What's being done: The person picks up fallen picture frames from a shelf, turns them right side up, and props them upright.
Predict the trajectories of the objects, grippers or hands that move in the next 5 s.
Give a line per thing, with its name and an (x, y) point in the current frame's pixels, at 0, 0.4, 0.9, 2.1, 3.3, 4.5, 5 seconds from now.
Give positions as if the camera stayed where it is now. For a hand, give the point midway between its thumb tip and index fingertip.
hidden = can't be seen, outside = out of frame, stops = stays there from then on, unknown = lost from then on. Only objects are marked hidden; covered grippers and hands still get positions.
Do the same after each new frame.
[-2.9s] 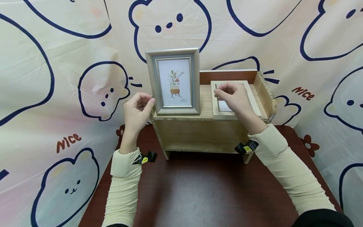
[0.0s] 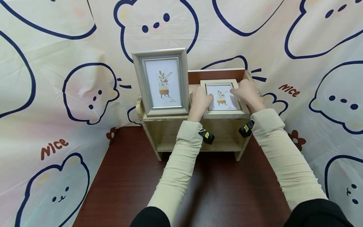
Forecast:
cream wooden picture frame: (222, 98) (221, 98) (222, 96) (226, 87) (231, 85) (233, 81) (233, 81)
left hand: (204, 96) (202, 98) (203, 97) (204, 84) (207, 82) (208, 79) (208, 79)
right hand: (231, 93) (235, 96) (236, 89) (243, 81) (246, 80) (252, 67) (255, 53)

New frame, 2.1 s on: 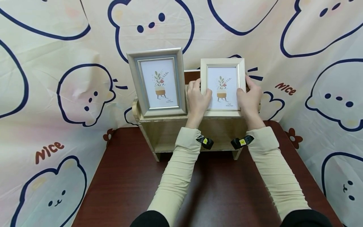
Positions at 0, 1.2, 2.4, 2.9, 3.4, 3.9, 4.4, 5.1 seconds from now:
cream wooden picture frame: (223, 87) (228, 85) (229, 80) (229, 80) (228, 78) (228, 77) stops
right hand: (239, 80) (242, 80) (248, 66) (250, 52) (249, 51) (247, 50) (245, 48) (241, 47)

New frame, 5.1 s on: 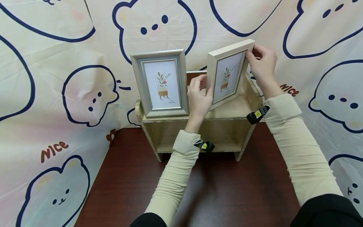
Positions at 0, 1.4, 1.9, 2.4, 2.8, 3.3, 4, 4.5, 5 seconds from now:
left hand: (206, 81) (208, 83) (209, 84) (210, 83) (213, 83) (215, 83) (216, 87) (213, 92) (207, 95)
right hand: (243, 48) (231, 43) (227, 43) (230, 47) (222, 43) (222, 43) (224, 47) stops

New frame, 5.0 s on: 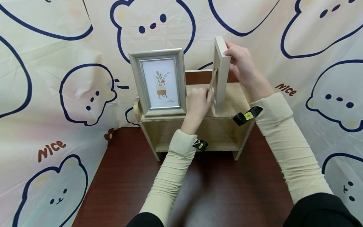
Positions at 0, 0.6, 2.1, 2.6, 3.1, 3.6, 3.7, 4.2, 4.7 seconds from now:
cream wooden picture frame: (220, 74) (216, 75) (208, 76) (207, 76) (207, 76) (209, 76) (209, 76) (213, 76) (216, 76)
left hand: (205, 94) (195, 93) (194, 90) (201, 79) stops
right hand: (220, 46) (212, 47) (200, 48) (205, 42) (200, 51) (202, 51) (203, 51) (211, 51) (216, 53)

